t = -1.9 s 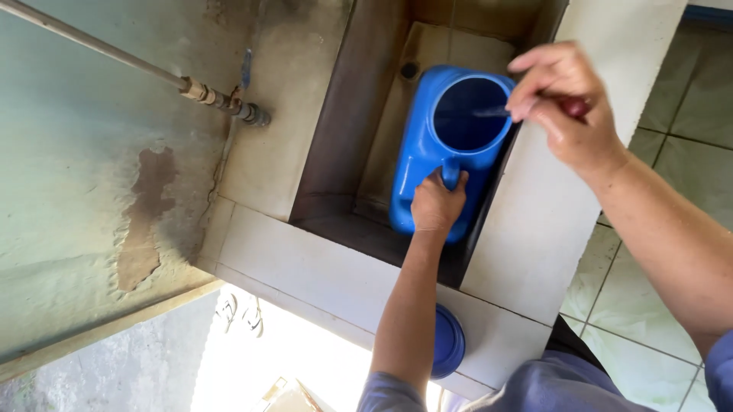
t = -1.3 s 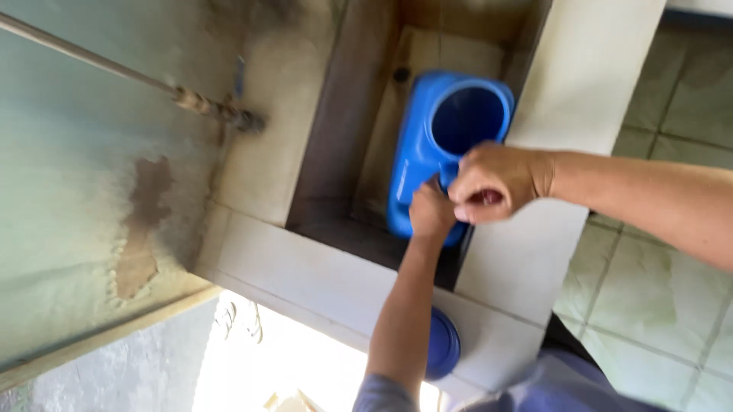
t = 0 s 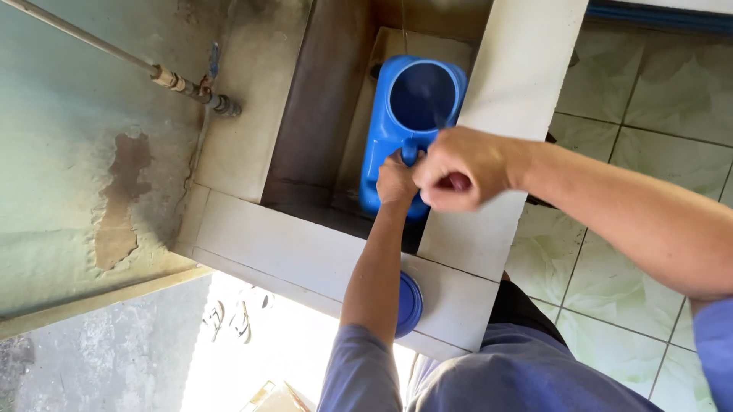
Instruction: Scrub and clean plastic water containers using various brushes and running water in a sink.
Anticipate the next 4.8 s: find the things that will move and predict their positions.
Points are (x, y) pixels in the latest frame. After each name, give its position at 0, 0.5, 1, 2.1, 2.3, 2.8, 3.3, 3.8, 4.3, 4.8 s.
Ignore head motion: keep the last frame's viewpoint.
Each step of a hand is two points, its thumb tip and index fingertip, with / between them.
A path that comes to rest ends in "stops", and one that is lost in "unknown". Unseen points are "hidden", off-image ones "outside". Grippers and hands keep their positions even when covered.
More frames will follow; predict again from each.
blue plastic water container: (410, 132) (411, 141) (414, 140) (416, 146) (415, 140) (413, 142) (411, 141) (422, 145) (414, 146) (414, 154)
long metal-handled brush with white bristles: (449, 154) (433, 153) (456, 125) (428, 111) (420, 168) (439, 103) (433, 100) (435, 180) (445, 118) (452, 131)
left hand: (425, 157)/(412, 160) (421, 164)/(411, 167) (425, 172)/(410, 167) (431, 169)/(419, 169) (434, 172)/(418, 168) (430, 165)/(416, 161) (425, 171)/(410, 172) (429, 174)/(414, 166) (427, 170)/(415, 169) (427, 171)/(416, 176)
right hand: (436, 196)/(462, 188) (468, 222)/(482, 231) (496, 100)/(503, 133) (442, 111)/(452, 120) (400, 185)/(439, 185) (474, 76)/(479, 113) (464, 68)/(470, 106) (413, 190)/(436, 183) (489, 97)/(489, 121) (459, 68)/(469, 103)

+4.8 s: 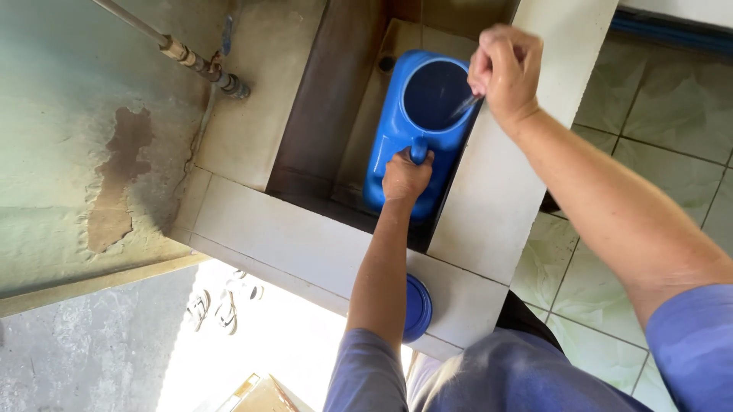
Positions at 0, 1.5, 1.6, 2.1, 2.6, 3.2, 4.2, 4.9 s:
blue plastic water container: (420, 134) (430, 126) (430, 127) (425, 127) (409, 136) (391, 147) stops
long metal-handled brush with white bristles: (470, 103) (470, 67) (466, 69) (465, 96) (460, 108) (455, 150) (424, 144) (433, 150)
left hand: (432, 151)/(420, 157) (438, 154)/(425, 149) (441, 154)/(428, 155) (437, 157)/(425, 161) (411, 168)/(395, 154) (378, 166)/(378, 157) stops
right hand: (484, 38)/(489, 74) (510, 26)/(508, 57) (500, 35)/(494, 30) (488, 33)/(481, 55) (446, 86)/(453, 120) (435, 141)/(448, 163) (454, 115)/(451, 143) (415, 133)/(416, 153)

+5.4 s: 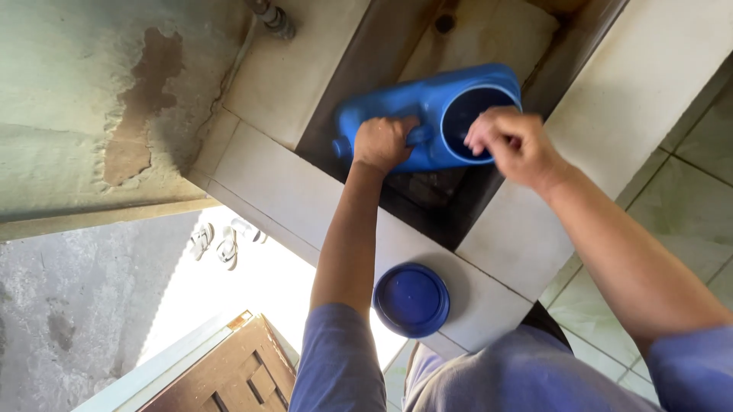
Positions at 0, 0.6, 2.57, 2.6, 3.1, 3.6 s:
blue plastic water container: (428, 120) (429, 117) (430, 131) (429, 123) (482, 38) outside
long metal-handled brush with white bristles: (498, 141) (494, 143) hidden hidden outside outside
left hand: (411, 144)/(415, 126) (411, 141)/(415, 125) (427, 124)/(406, 96) (429, 117)/(405, 88) outside/(462, 3) outside
right hand: (486, 118)/(480, 136) (470, 129)/(471, 150) unknown

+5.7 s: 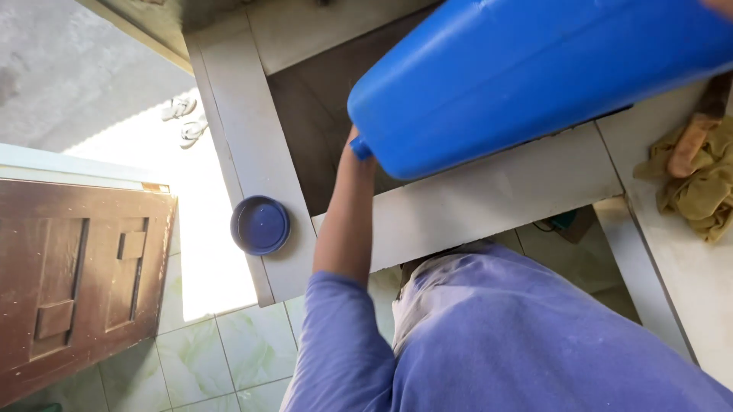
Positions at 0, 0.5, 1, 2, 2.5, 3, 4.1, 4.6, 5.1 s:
blue plastic water container: (527, 74) (533, 81) (490, 28) (491, 85) (510, 74) (507, 67) (514, 83) (507, 83) (489, 80)
left hand: (386, 97)/(397, 93) (422, 90)/(431, 85) (325, 4)/(344, 39) (509, 57)/(505, 43) (470, 42)/(472, 21) (468, 32)/(476, 15) (504, 29)/(505, 34) (534, 70)/(533, 17) (545, 57)/(539, 1)

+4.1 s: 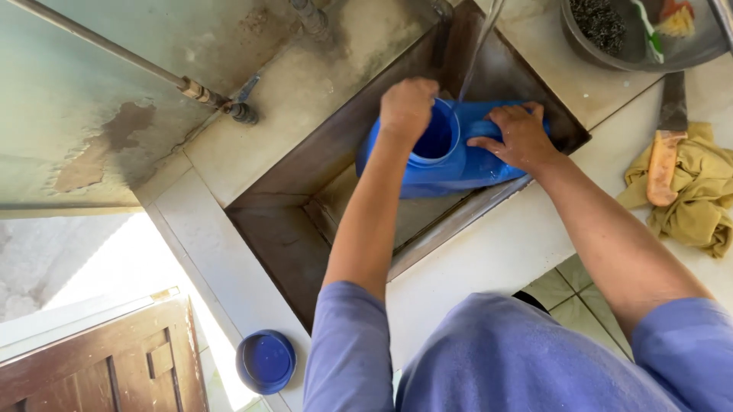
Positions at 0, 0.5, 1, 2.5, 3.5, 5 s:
blue plastic water container: (458, 149) (451, 149) (435, 144) (447, 152) (417, 143) (404, 130)
white toothbrush: (648, 29) (648, 29) hidden hidden hidden (529, 87)
left hand: (432, 100)/(435, 104) (472, 141)/(456, 89) (480, 124)/(457, 75) (338, 166)/(341, 154) (378, 194)/(316, 178) (446, 156)/(385, 111)
right hand: (472, 148)/(489, 125) (478, 141)/(492, 124) (505, 137)/(528, 126) (463, 131)/(483, 127) (521, 82)/(497, 88) (556, 121)/(539, 99)

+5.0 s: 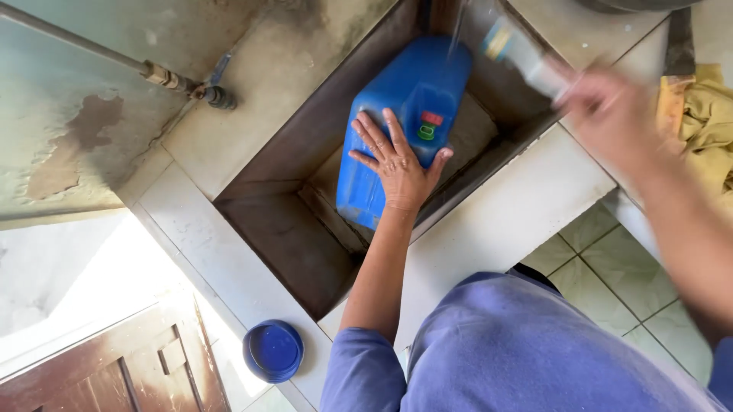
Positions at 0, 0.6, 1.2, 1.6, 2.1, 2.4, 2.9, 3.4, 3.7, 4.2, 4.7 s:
blue plastic water container: (403, 128) (401, 127) (398, 130) (399, 130) (396, 133) (394, 132) (392, 137) (393, 136) (389, 139) (402, 126) (409, 119)
white toothbrush: (538, 69) (452, 129) (467, 152) (466, 143) (485, 134) (454, 133) (486, 122) (449, 125) (449, 128) (451, 143) (446, 137)
left hand: (452, 150)/(381, 111) (452, 148)/(387, 102) (452, 148)/(385, 101) (451, 147)/(383, 100) (449, 150)/(383, 102) (448, 149)/(384, 102) (447, 148)/(383, 101) (447, 148)/(384, 100) (442, 149)/(378, 103) (444, 145)/(415, 99) (444, 148)/(412, 101)
right hand: (570, 99)/(549, 77) (478, 148)/(461, 130) (493, 173)/(473, 156) (504, 163)/(479, 150) (508, 152)/(490, 137) (486, 153)/(465, 138) (519, 132)/(494, 130) (485, 138)/(466, 127) (473, 147)/(459, 130) (457, 168)/(454, 144) (449, 171)/(446, 141)

